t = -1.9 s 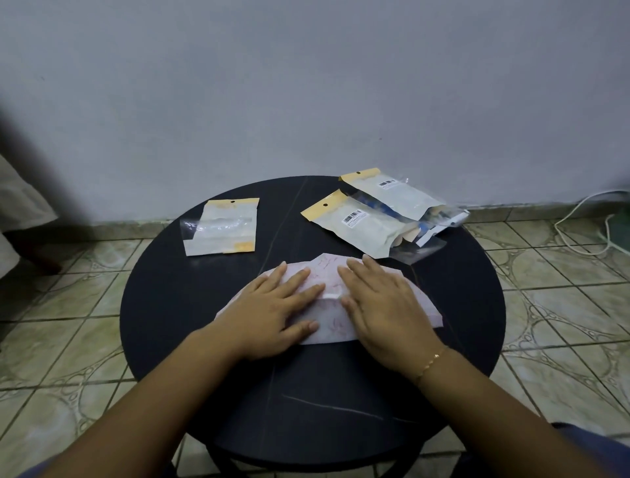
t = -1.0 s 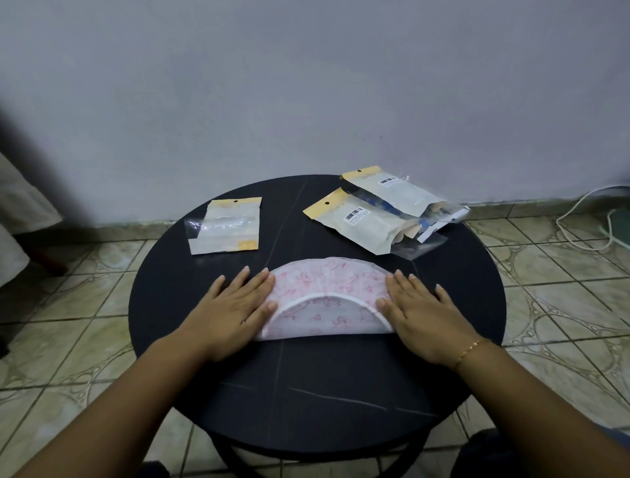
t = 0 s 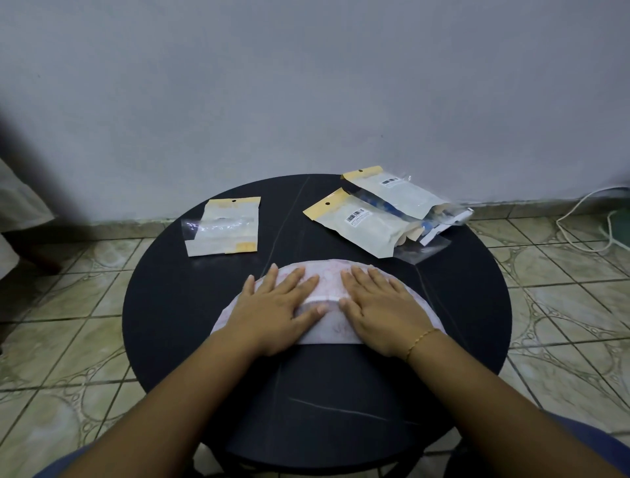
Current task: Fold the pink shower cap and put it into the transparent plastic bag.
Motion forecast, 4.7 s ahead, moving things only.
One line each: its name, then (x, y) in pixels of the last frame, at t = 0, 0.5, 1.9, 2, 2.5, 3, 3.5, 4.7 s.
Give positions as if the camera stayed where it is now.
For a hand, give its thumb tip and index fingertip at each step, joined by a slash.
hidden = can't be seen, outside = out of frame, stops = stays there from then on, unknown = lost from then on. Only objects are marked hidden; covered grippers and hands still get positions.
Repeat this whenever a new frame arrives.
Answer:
pink patterned shower cap: (330, 302) (322, 310) (290, 318) (292, 317) (290, 304) (289, 300) (289, 301) (295, 291)
left hand: (323, 303)/(319, 271) (277, 310)/(276, 280) (311, 396)/(313, 385) (313, 389)/(312, 385) (327, 358)/(298, 369) (320, 358)/(307, 351) (320, 379)/(322, 356) (313, 328)/(307, 315)
right hand: (344, 296)/(342, 265) (375, 300)/(369, 277) (343, 423)/(334, 397) (339, 423)/(332, 393) (329, 349)/(335, 316) (328, 346)/(329, 328) (338, 346)/(332, 340) (328, 322)/(330, 317)

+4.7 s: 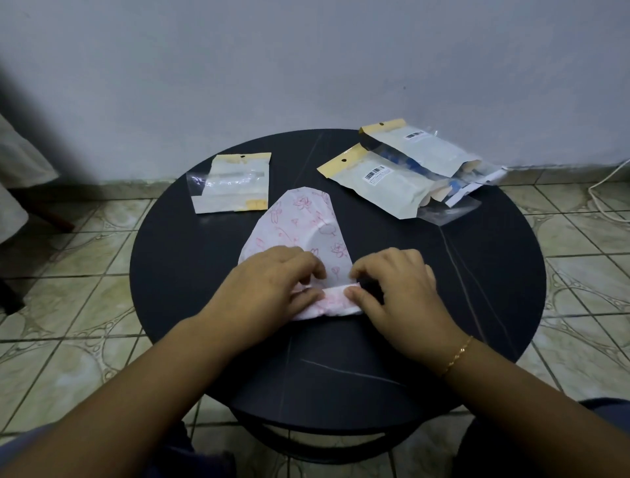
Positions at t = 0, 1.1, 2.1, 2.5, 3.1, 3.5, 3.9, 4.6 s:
left hand: (328, 290)/(322, 276) (303, 274)/(284, 276) (299, 282)/(295, 266) (286, 262)/(275, 272) (279, 273)/(308, 244) (306, 279)/(299, 252) (290, 255)/(289, 260) (299, 255)/(298, 247)
right hand: (344, 284)/(347, 279) (334, 267)/(348, 261) (330, 279)/(324, 270) (325, 256)/(336, 256) (316, 265)/(312, 256) (321, 262)/(316, 254) (313, 250)/(330, 247) (309, 248)/(325, 268)

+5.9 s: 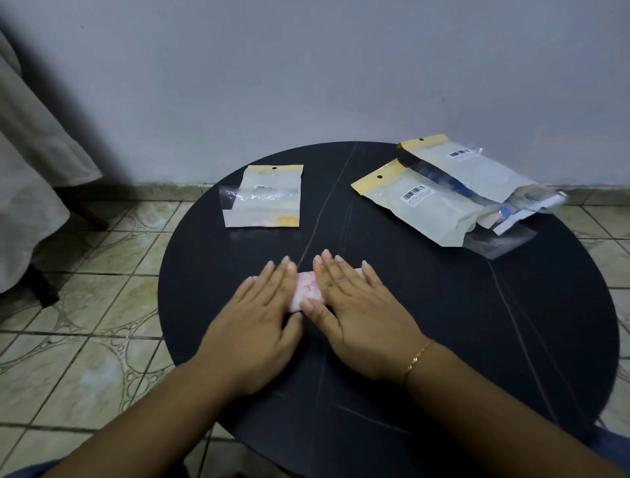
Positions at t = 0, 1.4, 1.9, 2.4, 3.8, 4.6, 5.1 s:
pink patterned shower cap: (308, 289) (309, 294) (312, 301) (324, 249) (344, 240) (380, 283) (396, 253)
clear plastic bag with yellow header: (264, 197) (264, 197) (264, 197) (264, 197) (270, 206) (298, 215) (303, 217)
left hand: (295, 310)/(292, 251) (268, 326)/(286, 267) (310, 302)/(298, 291) (327, 265)/(320, 251) (299, 236)/(285, 201) (317, 265)/(312, 229) (316, 274)/(316, 231)
right hand: (311, 304)/(313, 249) (355, 311)/(333, 260) (342, 301)/(332, 304) (334, 271)/(334, 258) (355, 249)/(363, 230) (400, 272)/(390, 254) (424, 246)/(411, 239)

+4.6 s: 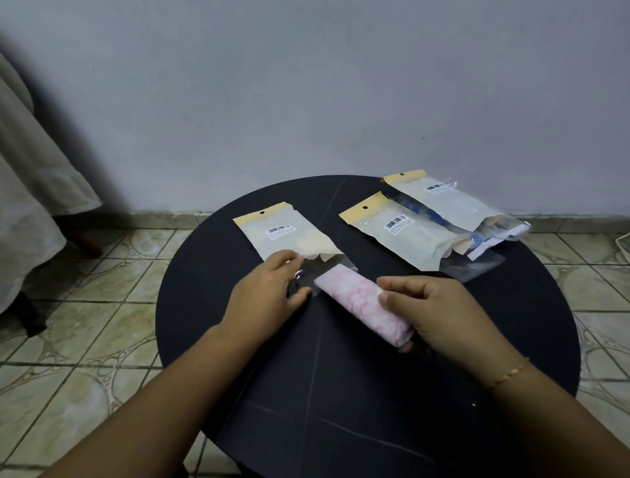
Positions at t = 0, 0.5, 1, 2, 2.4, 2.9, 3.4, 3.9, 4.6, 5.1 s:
pink patterned shower cap: (364, 304) (377, 276) (361, 292) (349, 288) (345, 285) (339, 282) (343, 285) (346, 290) hidden hidden
clear plastic bag with yellow header: (290, 242) (295, 244) (306, 246) (305, 243) (308, 243) (302, 240) (319, 247) (326, 254) (329, 264) (332, 283)
left hand: (308, 289)/(303, 255) (307, 297)/(306, 257) (313, 305)/(317, 262) (312, 311)/(317, 269) (314, 309)/(324, 269) (324, 297)/(319, 252) (332, 315)/(336, 265) (335, 326)/(341, 275) (337, 344)/(347, 297) (306, 326)/(325, 310)
right hand: (381, 293)/(373, 277) (402, 270)/(390, 264) (385, 280)/(377, 270) (368, 278)/(363, 270) (362, 275)/(357, 264) (357, 295)/(342, 262) (350, 284)/(348, 267) (345, 309)/(361, 287) (356, 288)/(360, 252) (382, 357)/(365, 300)

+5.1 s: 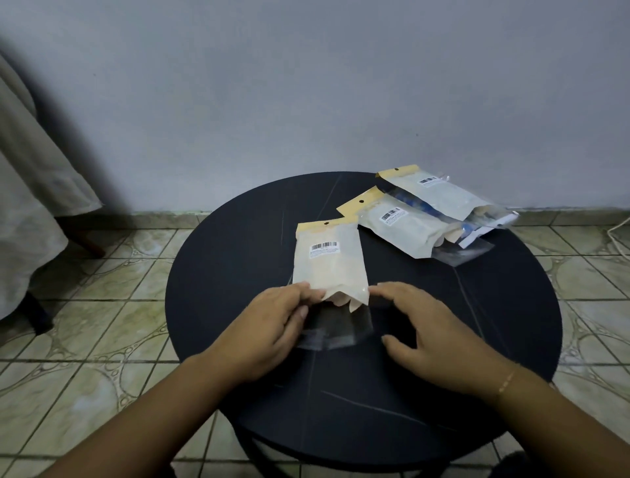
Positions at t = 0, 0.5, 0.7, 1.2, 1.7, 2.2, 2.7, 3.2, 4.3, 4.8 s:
clear plastic bag with yellow header: (330, 268) (329, 275) (328, 277) (340, 280) (341, 273) (337, 264) (330, 260) (334, 261) (332, 249) (333, 254)
left hand: (306, 308)/(324, 295) (294, 324)/(303, 295) (303, 320)/(307, 315) (310, 328)/(315, 323) (310, 324)/(316, 321) (315, 314)/(316, 304) (305, 286)/(303, 295) (306, 280)/(297, 296) (339, 300)/(338, 255) (336, 305)/(339, 260)
right hand: (377, 336)/(361, 283) (372, 334)/(356, 295) (365, 333)/(357, 329) (341, 319)/(335, 321) (347, 303)/(333, 308) (367, 312)/(358, 304) (361, 287)/(362, 295) (357, 284)/(376, 272) (337, 293)/(338, 247) (336, 296)/(333, 255)

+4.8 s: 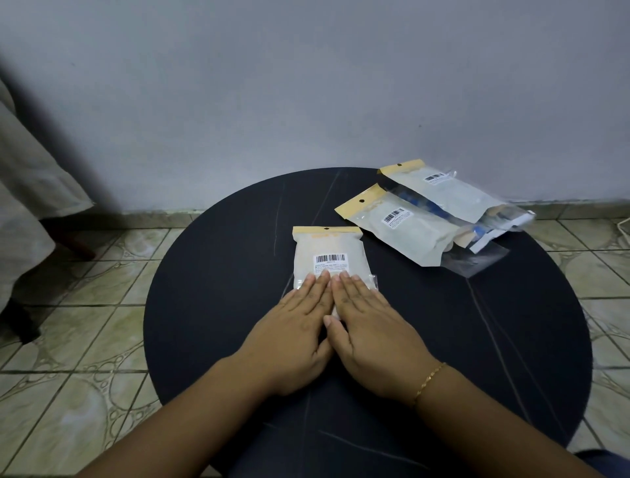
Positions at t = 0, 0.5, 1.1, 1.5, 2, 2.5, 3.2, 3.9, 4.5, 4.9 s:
pink patterned shower cap: hidden hidden hidden (267, 254) (227, 225) (239, 238) stops
clear plastic bag with yellow header: (331, 271) (330, 278) (296, 266) (266, 257) (229, 230) (233, 239) stops
plastic bag with yellow header and barcode: (406, 226) (406, 226) (406, 226) (406, 226) (406, 226) (409, 229) (386, 255) (376, 274) (365, 280) (363, 280)
left hand: (334, 326)/(338, 272) (325, 332)/(323, 275) (286, 273)/(291, 274) (291, 307)/(301, 289) (251, 263)/(265, 249) (329, 290)/(341, 278) (330, 314)/(351, 273) (353, 337)/(364, 331) (338, 335)/(345, 302) (329, 332)/(337, 308)
right hand: (335, 319)/(331, 265) (347, 311)/(346, 274) (325, 271)/(312, 257) (327, 269)/(320, 262) (357, 273)/(364, 242) (372, 281)/(393, 269) (417, 285)/(424, 233) (395, 313)/(376, 283) (450, 308)/(411, 270) (406, 346)/(399, 307)

